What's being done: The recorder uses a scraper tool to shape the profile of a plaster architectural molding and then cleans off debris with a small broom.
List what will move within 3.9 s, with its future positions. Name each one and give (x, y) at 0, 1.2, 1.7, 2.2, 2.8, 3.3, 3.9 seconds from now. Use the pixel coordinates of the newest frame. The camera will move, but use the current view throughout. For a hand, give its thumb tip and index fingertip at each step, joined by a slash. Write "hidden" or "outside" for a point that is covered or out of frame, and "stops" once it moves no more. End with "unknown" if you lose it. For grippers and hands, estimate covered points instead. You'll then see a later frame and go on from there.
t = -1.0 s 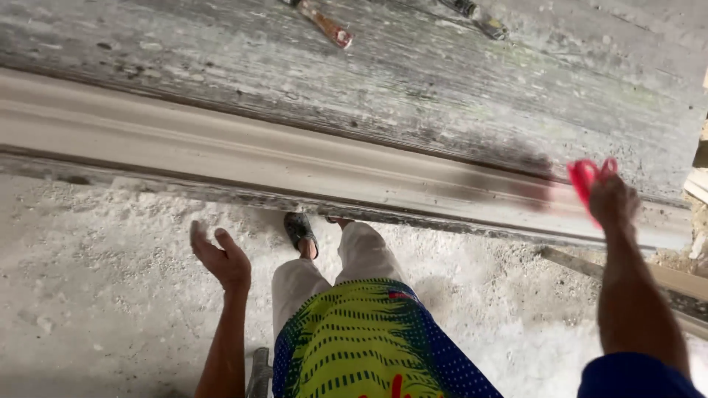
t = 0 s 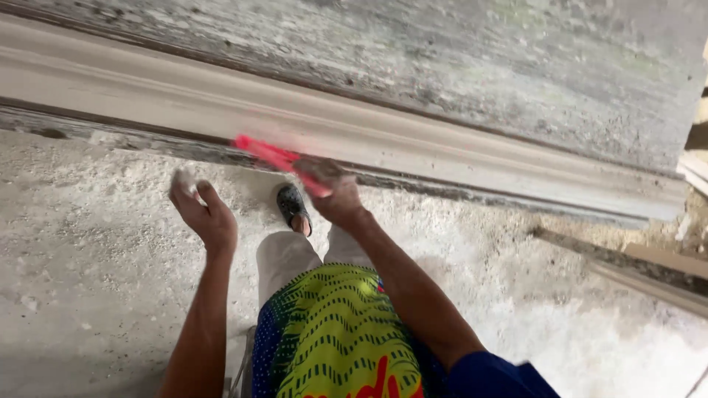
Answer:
small red hand broom: (282, 161) (648, 220) (625, 234) (505, 151) (661, 179) (613, 149) (558, 180)
left hand: (202, 180)/(185, 169) (399, 184)/(391, 170) (444, 171)/(403, 150) (425, 164)/(389, 149) (457, 179)/(418, 163) (491, 178)/(451, 169) (512, 187)/(466, 173)
right hand: (317, 176)/(321, 168) (656, 232)/(650, 234) (649, 240)/(648, 239) (527, 166)/(524, 160) (658, 178)/(666, 175) (621, 160)/(636, 151) (577, 183)/(568, 178)

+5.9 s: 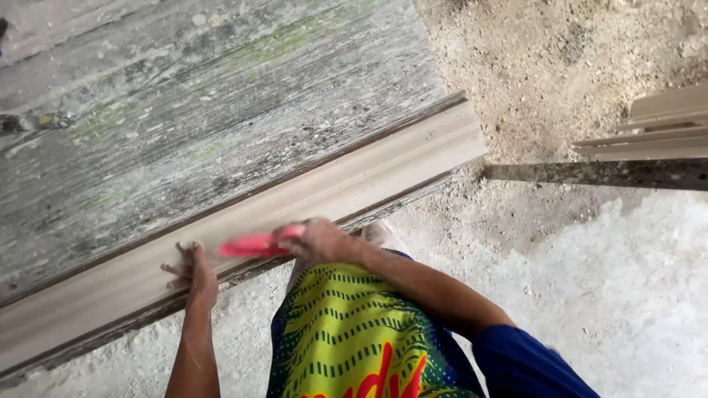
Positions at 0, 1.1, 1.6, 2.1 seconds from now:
small red hand broom: (260, 242) (539, 133) (203, 85) (229, 71)
left hand: (189, 245)/(177, 245) (234, 298)/(208, 297) (266, 369)/(276, 378) outside
right hand: (283, 242)/(287, 238) (551, 141)/(550, 139) (237, 76)/(237, 77) (217, 144)/(213, 137)

